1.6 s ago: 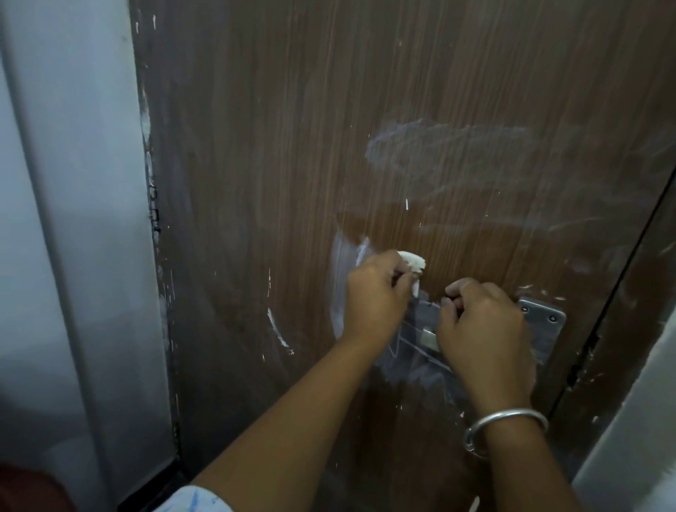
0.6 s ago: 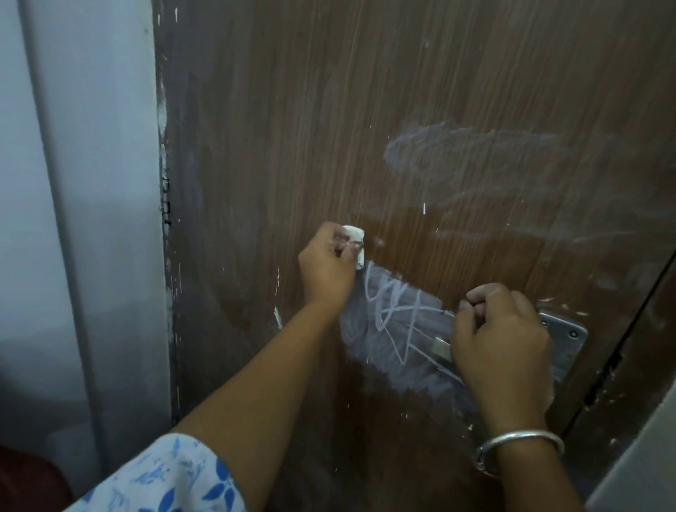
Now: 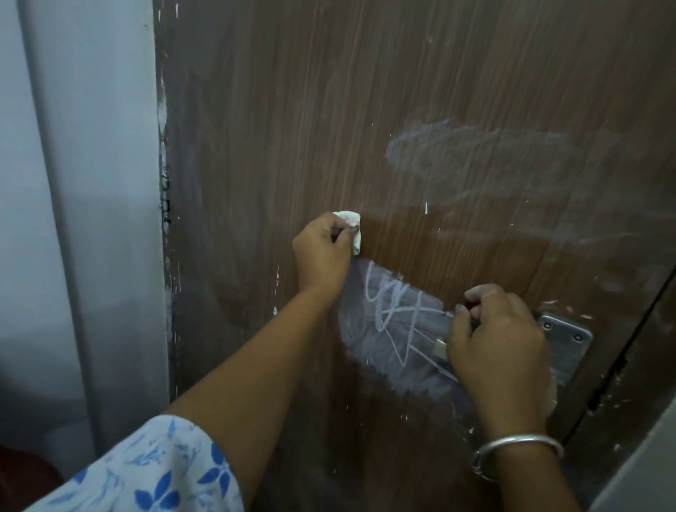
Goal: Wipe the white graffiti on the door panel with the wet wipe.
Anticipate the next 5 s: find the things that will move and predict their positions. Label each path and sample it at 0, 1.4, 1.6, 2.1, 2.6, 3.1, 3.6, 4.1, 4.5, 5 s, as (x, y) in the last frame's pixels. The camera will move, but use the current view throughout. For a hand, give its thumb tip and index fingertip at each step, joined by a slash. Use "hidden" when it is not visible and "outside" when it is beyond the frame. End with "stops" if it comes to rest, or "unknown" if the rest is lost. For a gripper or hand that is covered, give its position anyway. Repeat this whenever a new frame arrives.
white wet wipe: (351, 224) (344, 261) (345, 263) (374, 273) (355, 256) (401, 285) (404, 284) (436, 300) (456, 317) (500, 328)
left hand: (350, 226)/(350, 231) (358, 303)/(346, 260) (356, 308)/(349, 262) (378, 328)/(376, 277) (374, 310)/(359, 252) (407, 350)/(405, 295) (417, 358)/(410, 293) (435, 382)/(441, 309) (448, 411)/(469, 338) (509, 412)/(506, 338)
right hand: (464, 309)/(468, 298) (459, 308)/(469, 291) (459, 308)/(470, 291) (458, 308)/(468, 292) (458, 308)/(467, 292) (459, 309)/(470, 293) (459, 305)/(468, 288) (593, 340)/(596, 323) (590, 346)/(591, 324) (580, 343)/(593, 328)

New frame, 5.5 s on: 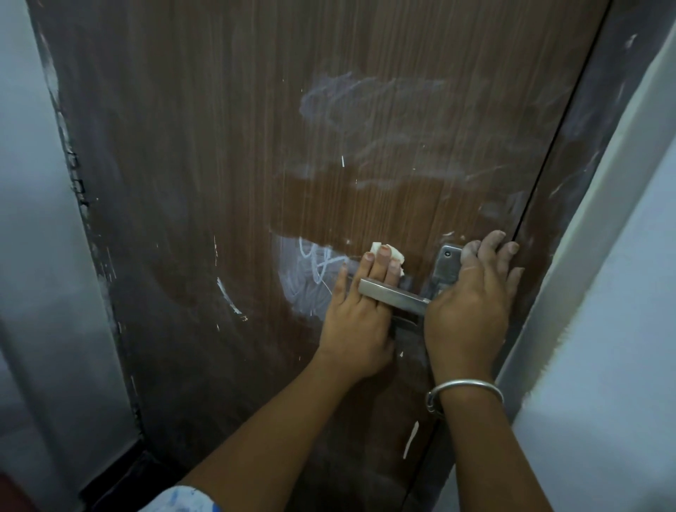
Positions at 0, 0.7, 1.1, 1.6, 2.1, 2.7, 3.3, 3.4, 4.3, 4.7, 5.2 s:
white wet wipe: (388, 255) (402, 251) (423, 229) (488, 226) (361, 235) (411, 278) (406, 288) (412, 277) (322, 249) (313, 243) (326, 250)
left hand: (396, 323)/(389, 261) (377, 308)/(402, 254) (377, 252)/(423, 230) (432, 237)/(483, 237) (321, 285)/(363, 236) (432, 354)/(423, 285) (413, 353)/(409, 306) (419, 341)/(412, 288) (346, 316)/(328, 250) (327, 311)/(317, 244) (338, 325)/(329, 250)
right hand: (465, 285)/(476, 248) (463, 283)/(475, 247) (474, 282)/(477, 264) (465, 278)/(456, 273) (463, 281)/(453, 275) (447, 284)/(459, 272) (453, 288)/(458, 274) (449, 284)/(459, 273) (455, 284)/(452, 271) (433, 278)/(423, 266) (429, 280)/(422, 265)

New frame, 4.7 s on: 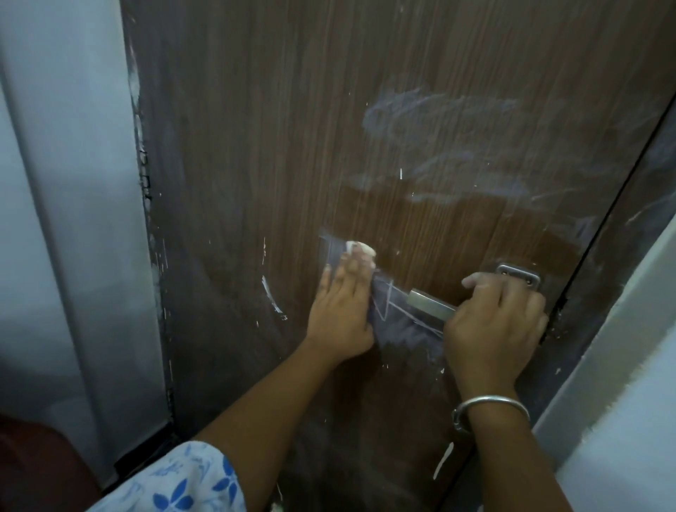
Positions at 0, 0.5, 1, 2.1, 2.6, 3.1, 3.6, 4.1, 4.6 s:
white wet wipe: (361, 251) (373, 259) (327, 268) (370, 279) (383, 284) (396, 283) (406, 297) (373, 291) (368, 285)
left hand: (369, 319)/(365, 253) (379, 335)/(376, 260) (356, 339)/(337, 267) (378, 356)/(376, 281) (381, 363)/(389, 289) (401, 361)/(401, 286) (415, 378)/(422, 308) (405, 371)/(385, 293) (383, 357)/(372, 282)

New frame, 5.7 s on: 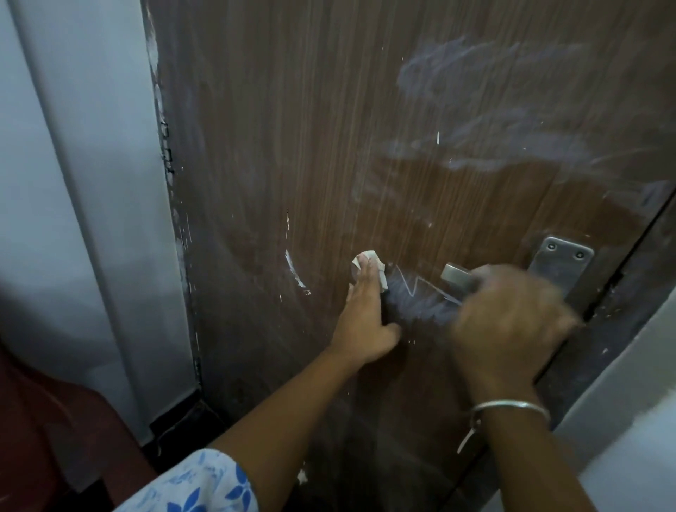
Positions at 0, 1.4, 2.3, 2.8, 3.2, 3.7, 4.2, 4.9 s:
white wet wipe: (369, 266) (361, 261) (392, 256) (405, 274) (441, 255) (441, 254) (476, 264) (465, 327)
left hand: (397, 326)/(371, 257) (335, 325)/(349, 276) (338, 337)/(348, 286) (351, 341)/(358, 289) (343, 341)/(348, 289) (349, 343)/(346, 292) (366, 354)/(365, 300) (383, 366)/(382, 313)
right hand: (498, 278)/(487, 275) (349, 318)/(352, 264) (370, 324)/(379, 258) (377, 343)/(383, 276) (393, 317)/(423, 254) (396, 320)/(425, 254) (418, 329)/(454, 271) (424, 393)/(448, 329)

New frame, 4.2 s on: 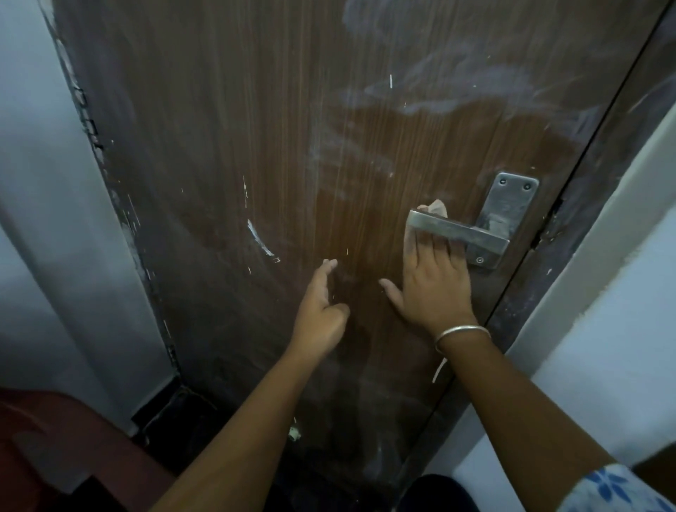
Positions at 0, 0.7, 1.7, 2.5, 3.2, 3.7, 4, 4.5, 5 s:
white wet wipe: (436, 209) (431, 270) hidden (483, 279) (502, 275) (502, 297) (539, 241) (541, 237) (555, 218)
left hand: (343, 307)/(336, 257) (360, 316)/(354, 268) (369, 325)/(364, 273) (384, 332)/(378, 280) (374, 334)/(370, 283) (387, 332)/(380, 281) (389, 324)/(385, 272) (386, 303)/(380, 250) (381, 260)/(375, 202)
right hand: (388, 278)/(417, 218) (399, 336)/(415, 274) (423, 282)/(434, 242) (414, 307)/(457, 275) (499, 280)/(500, 285) (505, 296)/(510, 300) (516, 255)/(532, 237) (489, 267)/(545, 240) (503, 243)/(563, 209)

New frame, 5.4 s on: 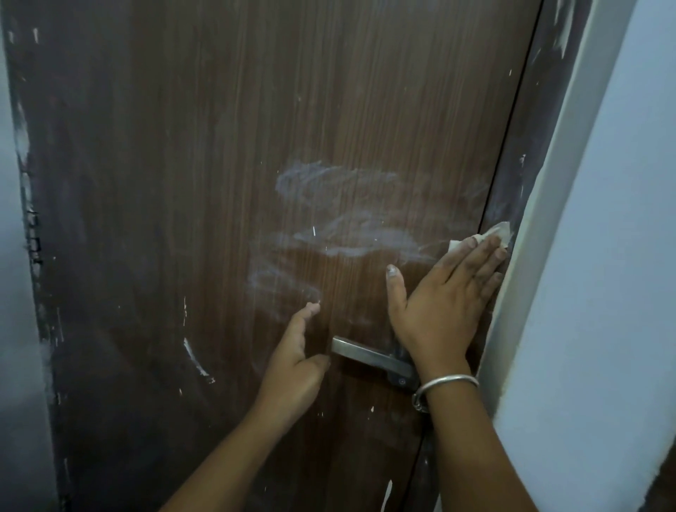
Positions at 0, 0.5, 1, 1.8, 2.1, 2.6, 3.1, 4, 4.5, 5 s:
white wet wipe: (484, 239) (353, 208) (276, 258) (269, 285) (303, 256) (368, 258) (396, 338) (322, 356) (381, 391) outside
left hand: (324, 356)/(325, 304) (312, 331)/(315, 279) (268, 316)/(274, 268) (210, 326)/(217, 269) (240, 327)/(242, 274) (254, 339)/(260, 284) (293, 360)/(300, 300) (326, 368)/(336, 326) (372, 391)/(387, 390) outside
right hand: (396, 266)/(478, 238) (345, 272)/(355, 209) (293, 312)/(271, 261) (283, 296)/(264, 278) (327, 271)/(313, 261) (384, 284)/(380, 273) (405, 353)/(405, 334) (340, 375)/(334, 355) (389, 394)/(377, 383) outside

